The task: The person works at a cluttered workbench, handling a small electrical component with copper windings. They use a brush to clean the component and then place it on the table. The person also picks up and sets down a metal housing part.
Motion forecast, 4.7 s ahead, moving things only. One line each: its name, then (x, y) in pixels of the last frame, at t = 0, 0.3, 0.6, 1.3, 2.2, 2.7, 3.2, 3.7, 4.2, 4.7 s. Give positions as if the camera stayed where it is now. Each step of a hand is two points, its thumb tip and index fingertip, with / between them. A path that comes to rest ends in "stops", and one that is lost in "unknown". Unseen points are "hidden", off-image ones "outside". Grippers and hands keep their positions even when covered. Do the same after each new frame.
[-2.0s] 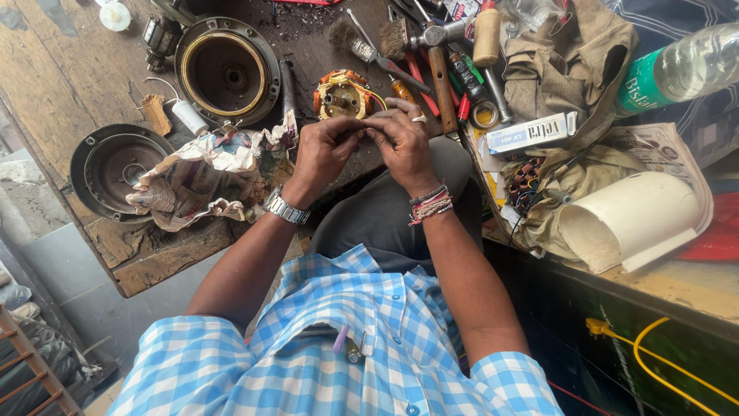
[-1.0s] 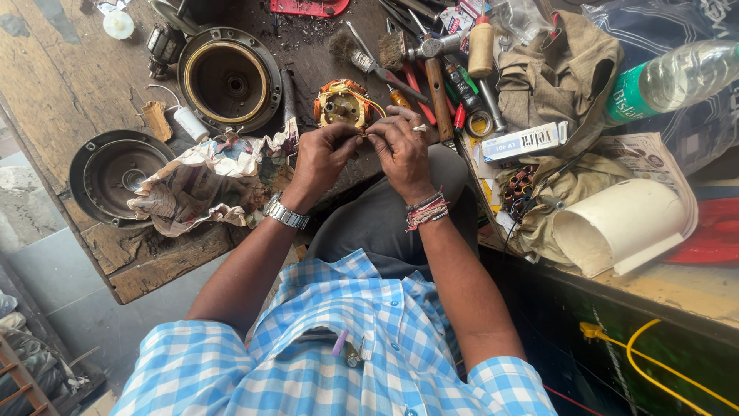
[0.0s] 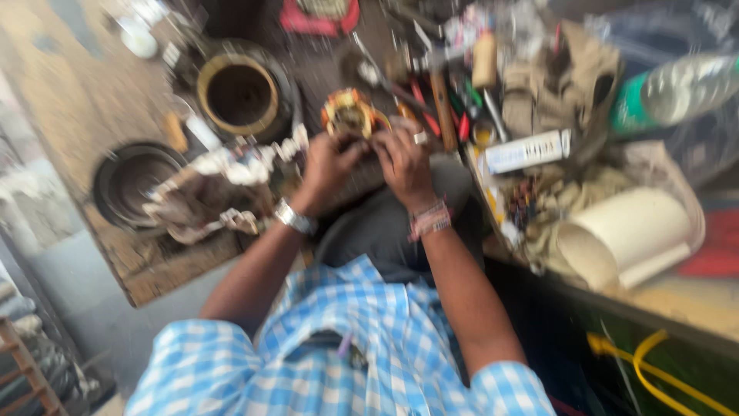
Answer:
round motor stator with copper windings: (349, 117) (349, 117) (349, 117) (349, 117) (349, 117) (349, 117) (349, 117) (389, 139) (399, 143) (398, 138)
left hand: (376, 146)/(375, 137) (378, 180)/(391, 166) (384, 161)/(380, 157) (384, 158)/(381, 158) (395, 156)/(395, 168) (398, 171)/(402, 157) (395, 154)/(389, 161) (386, 145)/(372, 139) (400, 132)/(393, 121) (391, 117)/(383, 101)
right hand: (388, 148)/(388, 140) (399, 173)/(401, 165) (394, 161)/(393, 151) (395, 162)/(392, 155) (409, 157)/(404, 152) (412, 158)/(405, 153) (415, 159)/(404, 152) (408, 159)/(404, 150) (407, 163)/(405, 153) (410, 159)/(405, 144)

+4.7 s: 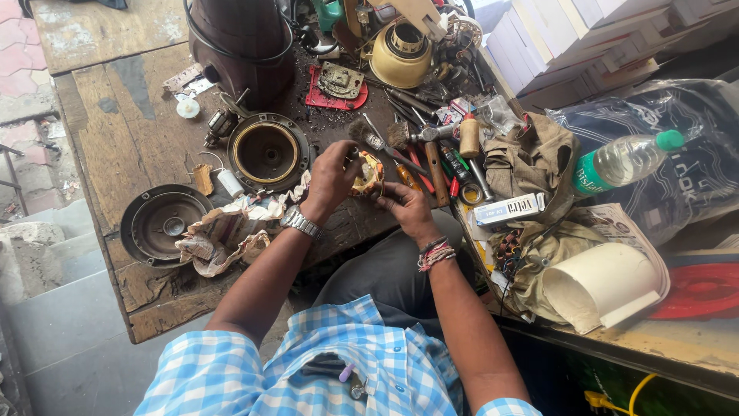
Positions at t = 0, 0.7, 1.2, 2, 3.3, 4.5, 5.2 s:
left hand: (362, 160)/(355, 147) (357, 165)/(348, 161) (351, 175)/(350, 170) (355, 184)/(353, 176) (370, 200)/(340, 143) (363, 202)/(353, 163) (362, 199)/(349, 158)
right hand: (379, 200)/(375, 186) (363, 185)/(373, 174) (358, 191)/(362, 181) (361, 190)/(363, 181) (373, 181)/(378, 176) (373, 180)/(379, 175) (363, 181)/(369, 175)

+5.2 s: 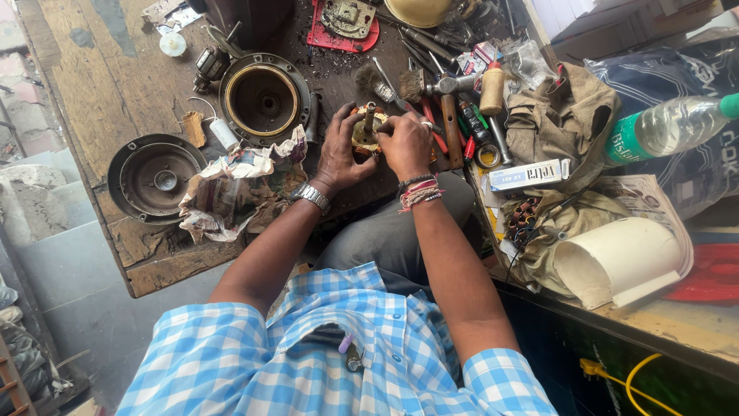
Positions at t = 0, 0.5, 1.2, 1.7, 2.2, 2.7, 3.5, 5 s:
right hand: (376, 136)/(383, 129) (375, 131)/(380, 120) (374, 127)/(378, 120) (367, 129)/(375, 122) (369, 135)/(376, 123) (366, 130)/(370, 122) (366, 136)/(372, 126) (361, 143)/(372, 123)

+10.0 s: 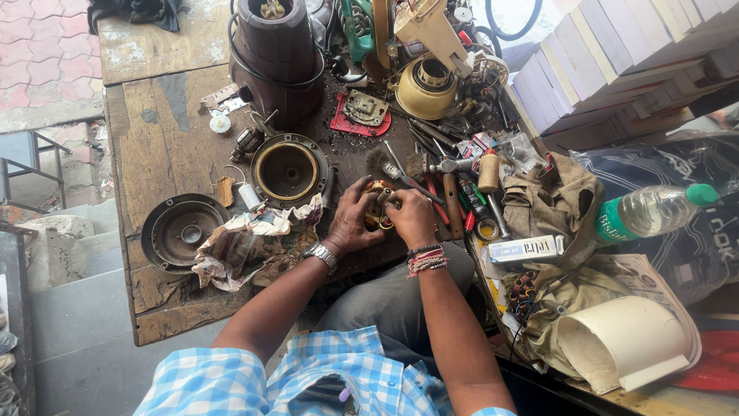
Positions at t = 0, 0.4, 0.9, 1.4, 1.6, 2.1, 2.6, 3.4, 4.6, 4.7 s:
right hand: (386, 204)/(392, 198) (387, 204)/(391, 198) (388, 209)/(391, 203) (382, 211)/(388, 202) (379, 212)/(391, 197) (381, 225)/(402, 205) (388, 213)/(399, 201) (384, 206)/(388, 195) stops

